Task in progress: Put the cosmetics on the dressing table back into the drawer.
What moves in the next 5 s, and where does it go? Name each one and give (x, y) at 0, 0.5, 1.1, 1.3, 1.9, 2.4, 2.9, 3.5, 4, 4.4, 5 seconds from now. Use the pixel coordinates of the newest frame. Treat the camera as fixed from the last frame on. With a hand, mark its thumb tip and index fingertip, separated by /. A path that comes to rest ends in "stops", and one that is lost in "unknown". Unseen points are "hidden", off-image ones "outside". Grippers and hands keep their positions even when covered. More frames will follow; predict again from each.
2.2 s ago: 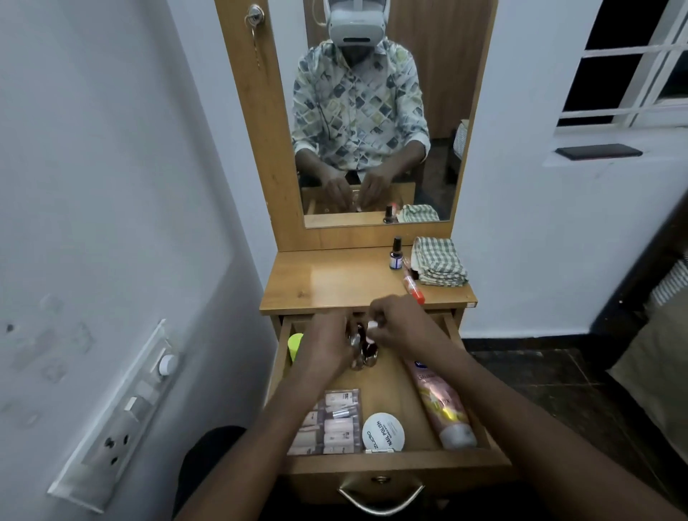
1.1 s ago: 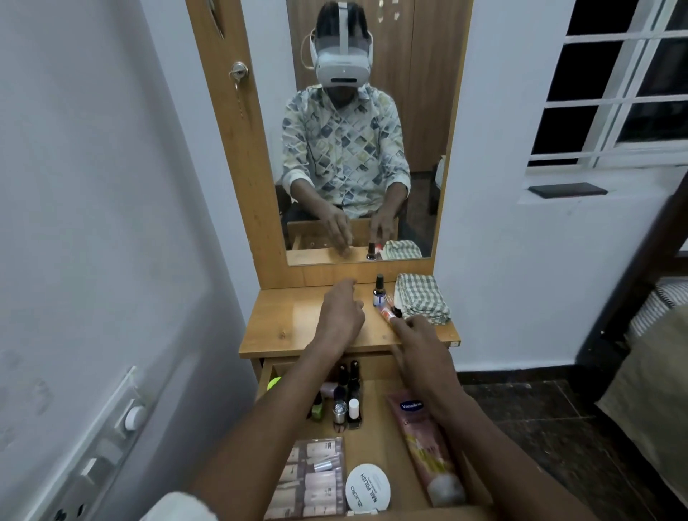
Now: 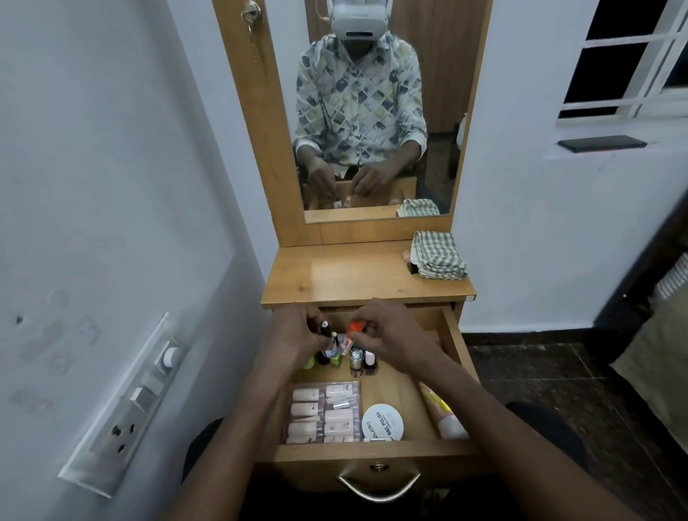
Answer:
lip balm tube with red-orange cap: (351, 334) (342, 352) (329, 363) (345, 340) (402, 376) (401, 416) stops
left hand: (332, 348)/(328, 337) (320, 368)/(323, 351) (320, 366)/(321, 358) (309, 363)/(311, 357) (299, 359)/(298, 353) (300, 361)/(299, 352) (329, 331)/(323, 338) (353, 354)/(358, 338) (349, 360)/(356, 344) (349, 363)/(353, 347) (345, 363)/(350, 352)
right hand: (351, 335)/(347, 326) (344, 352)/(338, 341) (333, 362)/(331, 356) (349, 344)/(348, 334) (402, 365)/(397, 361) (409, 402)/(400, 385) (403, 253)/(403, 249) (391, 257)/(387, 260) (394, 339)/(396, 337) (385, 374)/(385, 374) (391, 349)/(383, 348)

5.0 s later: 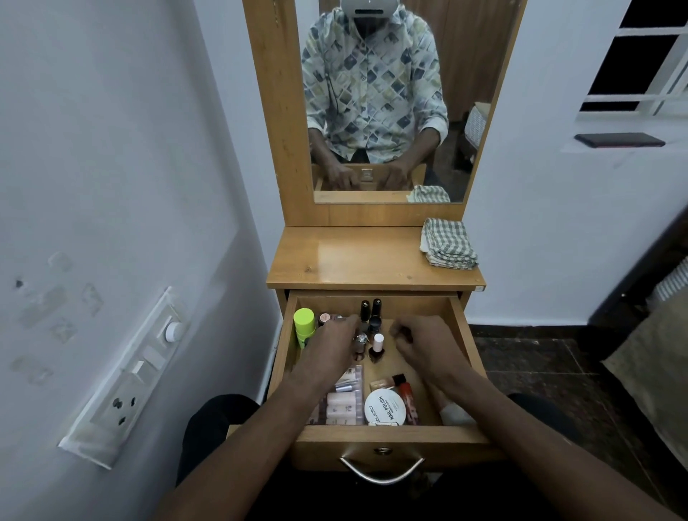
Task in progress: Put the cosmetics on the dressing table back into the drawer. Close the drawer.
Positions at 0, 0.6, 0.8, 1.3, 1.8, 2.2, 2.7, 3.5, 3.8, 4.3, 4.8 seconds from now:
left hand: (350, 346)/(355, 336) (356, 341)/(359, 331) (356, 341)/(358, 332) (357, 343)/(358, 329) (355, 340)/(355, 328) (355, 340)/(355, 328) (350, 334)/(352, 323) (296, 346)/(310, 321) (340, 344)/(338, 343) (373, 390)/(380, 389) (368, 450)/(378, 473)
right hand: (398, 335)/(390, 334) (386, 369)/(383, 370) (387, 375)/(384, 376) (399, 351)/(393, 353) (405, 382)/(406, 359) (406, 384)/(402, 371) (405, 365)/(406, 357) (402, 340)/(395, 329) (399, 349)/(395, 346) (376, 373)/(370, 380) (390, 422)/(388, 447)

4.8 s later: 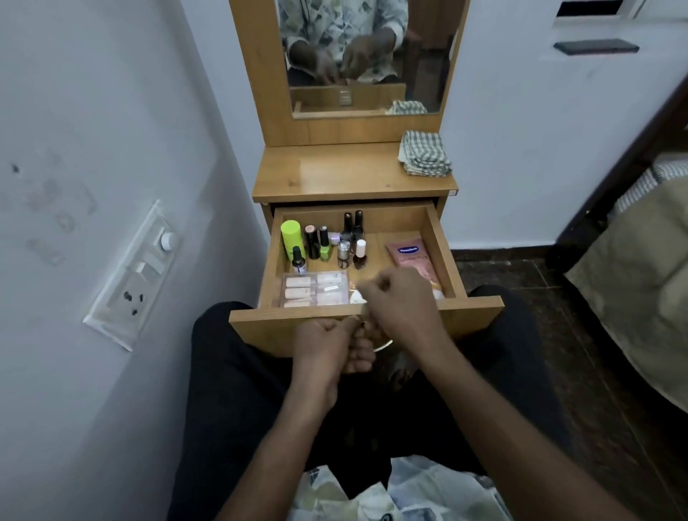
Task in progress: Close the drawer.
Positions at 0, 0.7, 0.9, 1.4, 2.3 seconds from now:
wooden drawer with metal handle: (363, 278) (363, 273) (359, 247) (355, 221) (354, 219)
left hand: (352, 319)/(361, 333) (350, 331)/(350, 328) (348, 296)/(349, 293) (344, 240)/(346, 239) (344, 229)/(345, 228)
right hand: (370, 293)/(369, 311) (384, 325)/(372, 329) (375, 293)/(366, 295) (368, 241)/(362, 240) (366, 227)/(361, 227)

